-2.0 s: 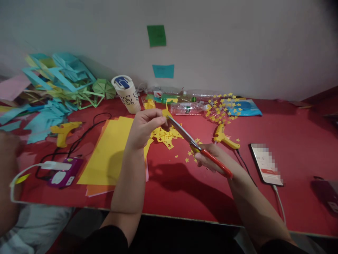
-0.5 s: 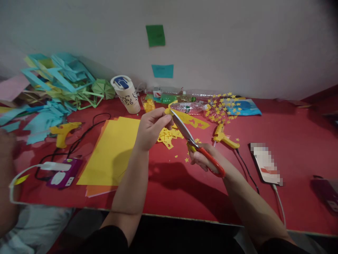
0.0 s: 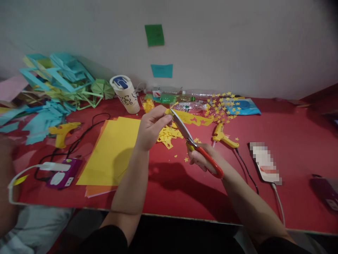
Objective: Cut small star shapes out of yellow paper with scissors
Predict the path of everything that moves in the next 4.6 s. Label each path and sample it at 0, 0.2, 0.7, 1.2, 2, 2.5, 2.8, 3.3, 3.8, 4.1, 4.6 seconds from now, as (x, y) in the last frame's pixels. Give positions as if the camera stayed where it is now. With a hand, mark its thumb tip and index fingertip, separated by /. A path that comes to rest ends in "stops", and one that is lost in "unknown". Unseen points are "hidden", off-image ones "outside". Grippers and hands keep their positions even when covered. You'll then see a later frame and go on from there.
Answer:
red-handled scissors: (193, 143) (193, 143) (193, 143) (194, 144) (193, 144) (194, 148) stops
yellow paper strip with star cutouts: (186, 117) (187, 115) (188, 115) (188, 118) (172, 108) (165, 111) (163, 112) (164, 116) (162, 119) stops
left hand: (171, 115)/(170, 127) (172, 114)/(167, 126) (171, 114)/(171, 124) (170, 115)/(171, 125) (163, 112)/(163, 116) (159, 117)/(157, 120) (159, 118)/(158, 122) (160, 120)/(159, 123) (160, 123)/(159, 125) stops
right hand: (187, 151)/(195, 160) (187, 150)/(194, 159) (185, 150)/(193, 159) (185, 152)/(194, 159) (185, 153)/(194, 159) (186, 157)/(200, 162) (187, 159)/(199, 164) (187, 160)/(201, 164) stops

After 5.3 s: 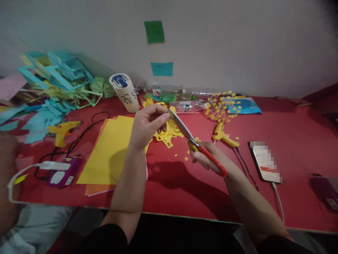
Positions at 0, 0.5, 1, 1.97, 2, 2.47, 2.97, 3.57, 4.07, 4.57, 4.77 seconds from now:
red-handled scissors: (195, 143) (195, 144) (195, 145) (209, 117) (209, 118) (202, 124) (209, 121) (208, 122) (191, 136) stops
yellow paper strip with star cutouts: (171, 116) (168, 112) (168, 112) (190, 140) (188, 139) (178, 131) (194, 137) (176, 113) (165, 106) stops
left hand: (169, 115)/(167, 117) (167, 115)/(166, 119) (167, 115)/(166, 118) (191, 132)/(190, 133) (189, 131)/(189, 132) (180, 124)/(178, 126) (192, 130)/(193, 120) (176, 114)/(172, 120) (166, 108)/(163, 114) (165, 109)/(161, 116) (164, 109)/(159, 117)
right hand: (188, 153)/(199, 159) (186, 152)/(196, 159) (186, 153)/(195, 160) (197, 131)/(199, 133) (198, 132)/(200, 133) (196, 134)/(200, 136) (198, 133)/(201, 135) (200, 131)/(202, 138) (183, 145)/(193, 149) (182, 144)/(197, 147) (182, 143)/(198, 147)

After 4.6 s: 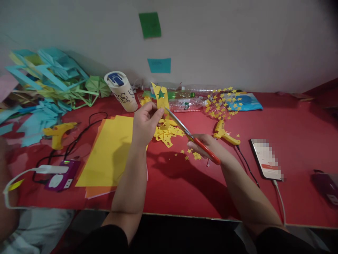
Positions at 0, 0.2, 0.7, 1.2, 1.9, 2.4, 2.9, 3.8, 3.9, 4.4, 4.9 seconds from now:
left hand: (164, 109)/(159, 116) (163, 109)/(158, 117) (162, 107)/(159, 114) (161, 107)/(158, 114) (162, 106)/(160, 114) (157, 110)/(154, 121) (163, 112)/(164, 122) (163, 114)/(163, 121) (163, 114)/(163, 121) (163, 112)/(164, 122) (163, 111)/(166, 121)
right hand: (182, 145)/(198, 148) (182, 144)/(199, 148) (180, 145)/(196, 151) (179, 145)/(194, 151) (179, 146)/(194, 152) (182, 149)/(197, 153) stops

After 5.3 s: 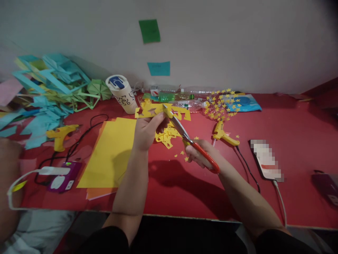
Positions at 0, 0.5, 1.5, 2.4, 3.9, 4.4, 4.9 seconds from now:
yellow paper strip with star cutouts: (162, 110) (163, 110) (160, 106) (157, 104) (161, 109) (160, 111) (160, 112)
left hand: (163, 113)/(165, 123) (163, 113)/(166, 123) (162, 112)/(157, 115) (159, 111)/(155, 112) (160, 115)/(159, 118) (159, 119)/(156, 121) (159, 119)/(155, 123)

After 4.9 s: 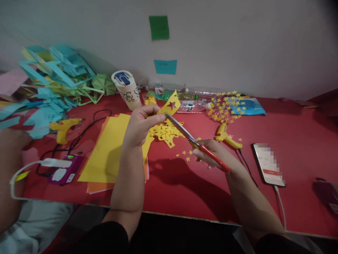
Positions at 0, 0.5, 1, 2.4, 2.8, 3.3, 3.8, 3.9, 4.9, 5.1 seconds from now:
red-handled scissors: (196, 144) (196, 143) (196, 142) (196, 142) (198, 142) (200, 136) (197, 141) (196, 141) (196, 144) (196, 144)
yellow paper strip with star cutouts: (167, 109) (168, 107) (169, 106) (170, 106) (170, 105) (179, 98) (168, 101) (167, 101) (162, 106) (162, 106)
left hand: (166, 116)/(162, 120) (165, 112)/(162, 119) (169, 112)/(165, 121) (171, 111)/(169, 118) (165, 111)/(163, 119) (187, 119)/(184, 133) (171, 102)/(170, 118) (169, 102)/(169, 116) (166, 109)/(164, 117) (166, 109)/(163, 119)
right hand: (186, 152)/(198, 157) (186, 151)/(199, 157) (188, 150)/(197, 158) (186, 148)/(198, 158) (186, 149)/(199, 158) (190, 137)/(198, 152) (185, 145)/(197, 155) (184, 146)/(197, 156) (187, 152)/(197, 158) (188, 150)/(198, 158)

